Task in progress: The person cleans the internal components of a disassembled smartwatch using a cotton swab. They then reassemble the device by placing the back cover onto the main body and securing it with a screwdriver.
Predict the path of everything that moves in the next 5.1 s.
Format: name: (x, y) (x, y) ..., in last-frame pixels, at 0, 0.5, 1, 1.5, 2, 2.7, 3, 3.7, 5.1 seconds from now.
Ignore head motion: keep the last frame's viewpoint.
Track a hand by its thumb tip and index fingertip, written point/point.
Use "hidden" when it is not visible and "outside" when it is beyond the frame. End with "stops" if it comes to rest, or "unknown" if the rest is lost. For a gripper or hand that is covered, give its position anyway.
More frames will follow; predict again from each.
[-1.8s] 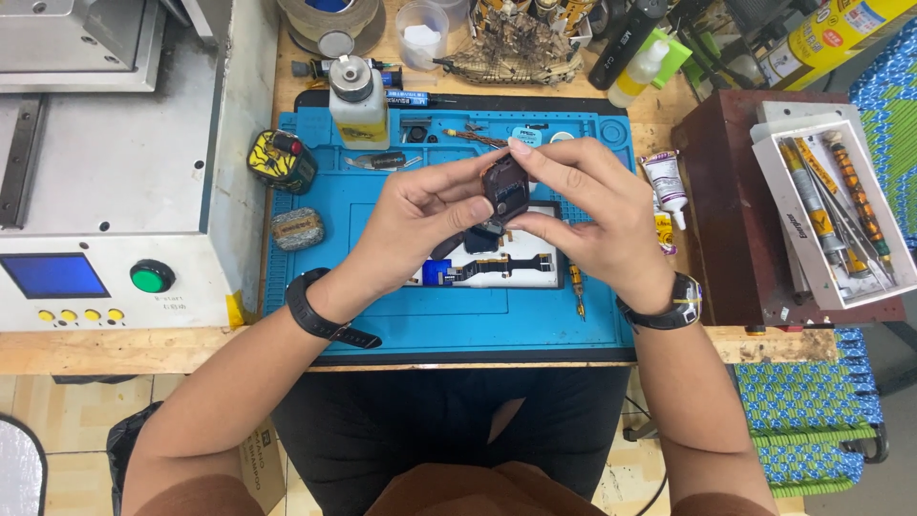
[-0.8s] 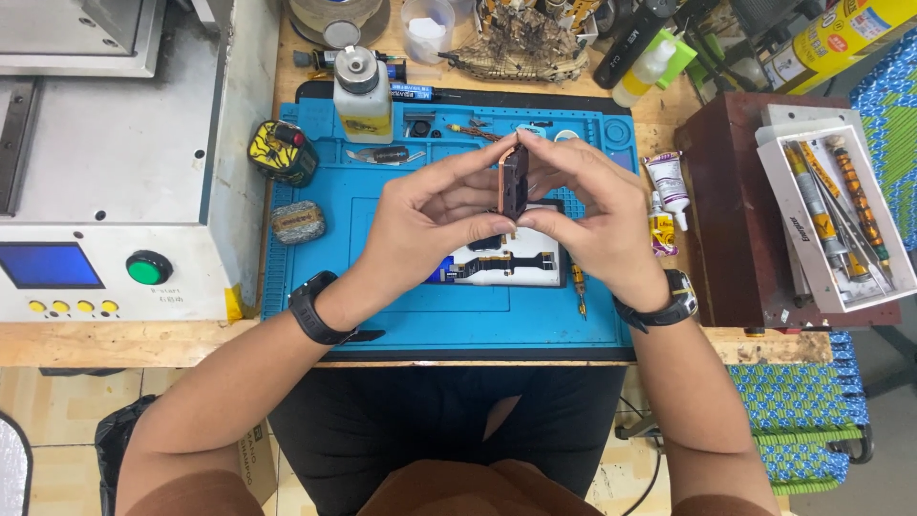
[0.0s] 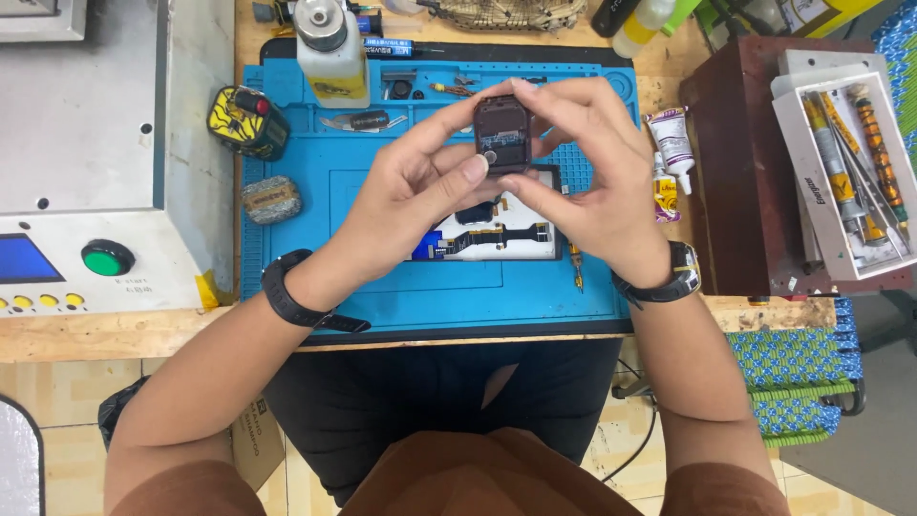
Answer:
rose-gold smartwatch body: (503, 136) (512, 164) (496, 127) (442, 86) (443, 86) (471, 128) (486, 121) (482, 136) (489, 143)
dark smartwatch back cover: (503, 135) (499, 163) (494, 126) (440, 84) (441, 83) (476, 127) (492, 121) (494, 136) (501, 145)
left hand: (487, 169)/(503, 87) (483, 160)/(517, 108) (477, 143)/(498, 100) (427, 111)/(425, 57) (429, 109)/(432, 55) (466, 145)/(471, 89) (477, 143)/(484, 69) (491, 173)/(479, 83) (504, 199)/(503, 103)
right hand: (501, 167)/(519, 90) (484, 202)/(509, 121) (517, 145)/(524, 80) (485, 197)/(479, 173) (464, 201)/(451, 191) (471, 179)/(469, 103) (497, 149)/(490, 93) (496, 168)/(496, 88) (494, 176)/(510, 92)

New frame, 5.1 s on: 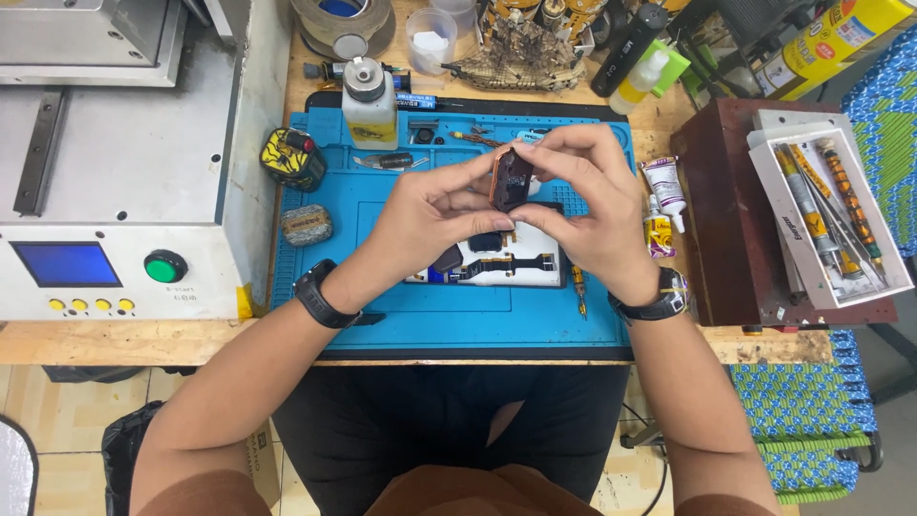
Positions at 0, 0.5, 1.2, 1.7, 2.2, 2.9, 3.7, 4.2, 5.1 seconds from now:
rose-gold smartwatch body: (503, 179) (496, 189) (498, 195) (500, 202) (490, 168) (469, 170) (480, 164) (500, 187) (505, 189)
dark smartwatch back cover: (513, 181) (506, 189) (510, 195) (510, 202) (589, 150) (595, 129) (576, 149) (552, 172) (513, 191)
left hand: (515, 226)/(515, 147) (512, 236)/(505, 151) (516, 245)/(507, 159) (518, 253)/(510, 160) (488, 203)/(509, 130) (429, 135)/(521, 149) (463, 178)/(509, 118) (514, 237)/(514, 129) (502, 216)/(521, 151)
right hand: (506, 207)/(522, 138) (506, 222)/(513, 153) (507, 225)/(513, 154) (511, 230)/(515, 157) (615, 158)/(575, 110) (625, 128)/(600, 103) (558, 192)/(569, 99) (549, 215)/(557, 133) (512, 227)/(520, 150)

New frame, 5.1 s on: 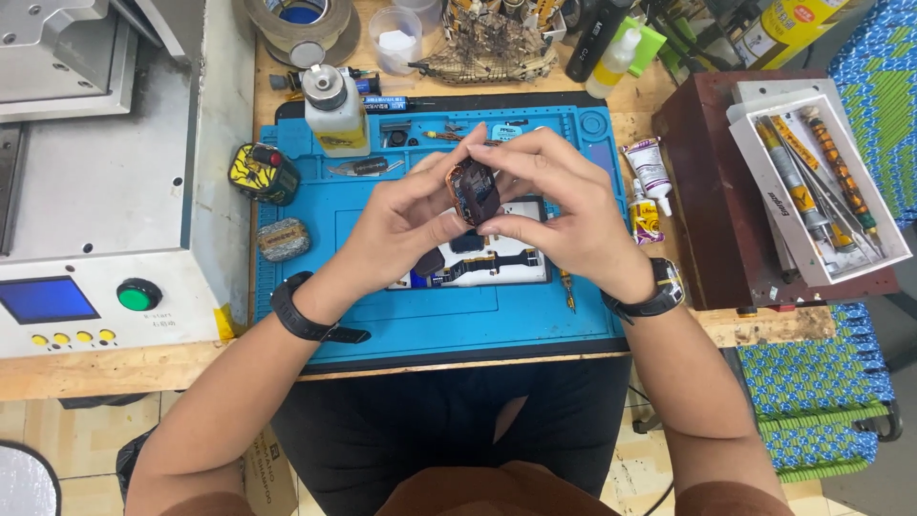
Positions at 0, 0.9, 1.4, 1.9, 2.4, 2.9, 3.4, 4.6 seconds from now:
rose-gold smartwatch body: (467, 191) (476, 188) (472, 186) (473, 195) (480, 181) (480, 177) (478, 170) (462, 172)
dark smartwatch back cover: (476, 192) (478, 188) (464, 186) (465, 195) (480, 183) (482, 181) (478, 172) (462, 171)
left hand: (466, 219)/(481, 149) (464, 202)/(494, 182) (455, 196)/(486, 146) (454, 204)/(487, 153) (475, 200)/(465, 134) (478, 210)/(473, 165) (463, 191)/(466, 162) (474, 198)/(466, 140)
right hand: (479, 229)/(477, 149) (464, 230)/(474, 151) (485, 214)/(477, 153) (484, 217)/(479, 164) (502, 178)/(493, 159) (505, 166)/(490, 152) (505, 163)/(494, 149) (543, 143)/(539, 153)

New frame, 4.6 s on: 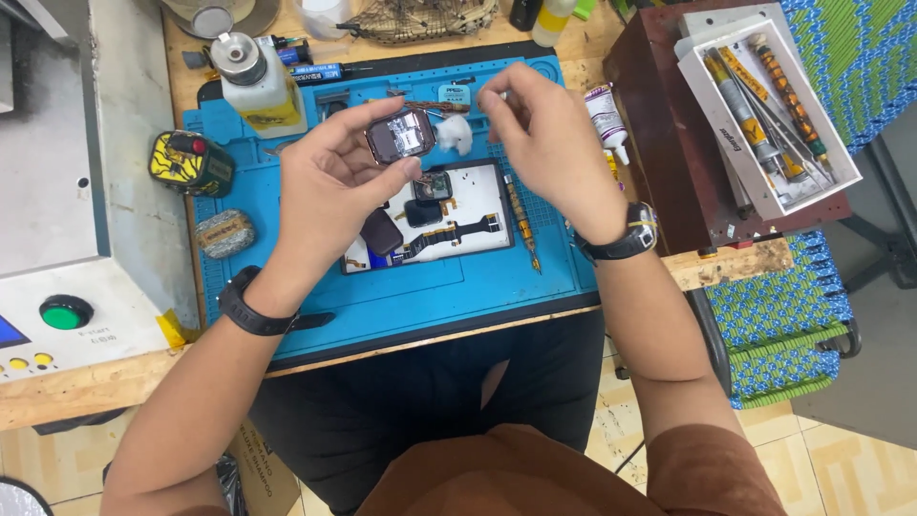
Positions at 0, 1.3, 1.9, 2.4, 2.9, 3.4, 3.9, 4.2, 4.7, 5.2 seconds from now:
rose-gold smartwatch body: (400, 138) (404, 147) (404, 153) (412, 160) (408, 155) (407, 157) (405, 158) stops
dark smartwatch back cover: (400, 136) (404, 145) (404, 151) (412, 158) (408, 153) (407, 154) (404, 154) stops
orange patterned precision screwdriver: (521, 219) (530, 179) (496, 113) (473, 139) (476, 96) (464, 102) (467, 102) (462, 109) (455, 135) (445, 141)
left hand: (417, 165)/(399, 102) (421, 178)/(396, 93) (423, 176)/(415, 124) (431, 185)/(418, 167) (421, 173)/(430, 167) (437, 200)/(431, 172) (430, 192)/(426, 176) (432, 193)/(424, 181) (424, 192)/(418, 173) (428, 194)/(420, 171)
right hand: (486, 98)/(483, 109) (522, 149)/(525, 124) (499, 142)/(480, 63) (483, 174)/(454, 102) (472, 126)/(490, 17) (461, 132)/(505, 17) (462, 132)/(509, 21) (457, 141)/(501, 30) (458, 157)/(494, 59) (457, 158)/(475, 68)

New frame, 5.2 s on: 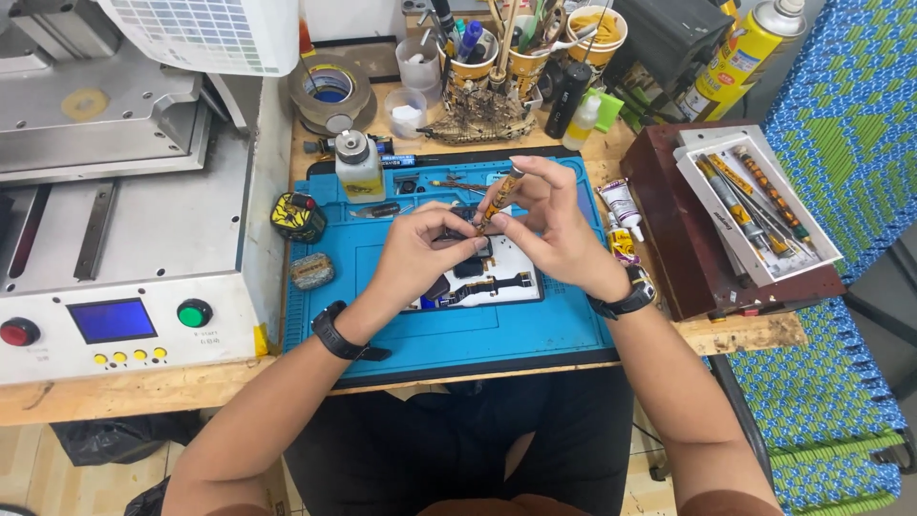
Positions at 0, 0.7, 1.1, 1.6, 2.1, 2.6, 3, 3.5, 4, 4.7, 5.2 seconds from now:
rose-gold smartwatch body: (458, 219) (471, 225) (472, 226) (472, 227) (471, 228) (471, 227) (472, 229) stops
dark smartwatch back cover: (458, 216) (471, 223) (472, 224) (472, 226) (471, 226) (471, 226) (472, 227) stops
orange patterned precision screwdriver: (499, 199) (551, 162) (537, 178) (518, 194) (508, 193) (508, 195) (508, 196) (508, 194) (511, 201) (508, 194) (508, 194)
left hand: (478, 244)/(474, 228) (485, 247)/(475, 191) (486, 249)/(480, 203) (482, 250)/(476, 200) (482, 247)/(476, 199) (483, 248)/(477, 201) (483, 249)/(477, 201) (483, 248)/(477, 201) (488, 256)/(484, 207) stops
right hand: (503, 216)/(521, 155) (535, 181)/(592, 127) (518, 199)/(566, 157) (507, 209)/(542, 170) (507, 200)/(519, 172) (500, 209)/(518, 181) (502, 207)/(519, 179) (496, 208)/(513, 176) (495, 219)/(518, 178) (501, 205)/(517, 172) (496, 213)/(515, 174)

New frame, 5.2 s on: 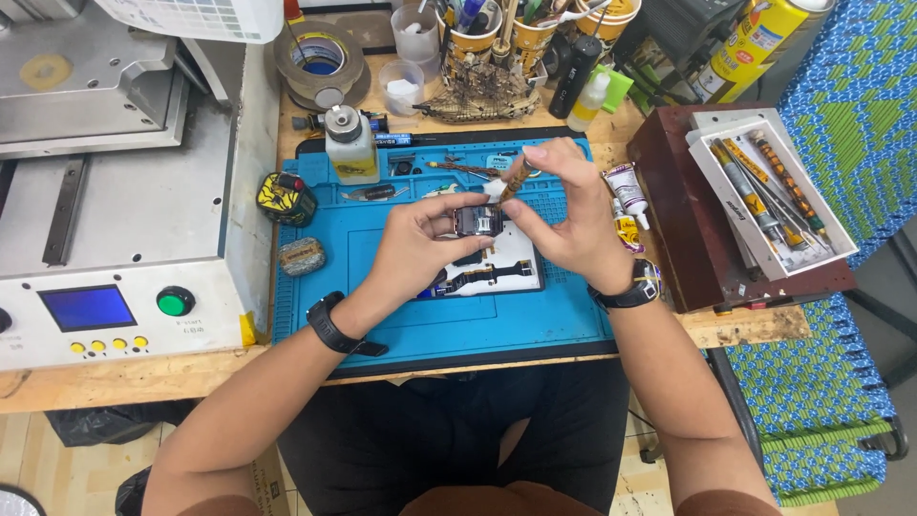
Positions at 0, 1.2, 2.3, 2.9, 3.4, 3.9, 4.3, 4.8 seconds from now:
orange patterned precision screwdriver: (514, 179) (511, 172) (526, 177) (519, 182) (522, 163) (516, 166) stops
left hand: (491, 244)/(485, 191) (489, 244)/(484, 191) (479, 230)/(468, 185) (474, 218)/(484, 223) (492, 243)/(488, 211) (490, 237)/(487, 221) stops
right hand: (502, 199)/(524, 157) (504, 192)/(523, 135) (519, 202)/(522, 131) (513, 208)/(512, 151) (510, 183)/(545, 102) (505, 185)/(537, 110) (505, 185)/(539, 110) (506, 192)/(535, 121)

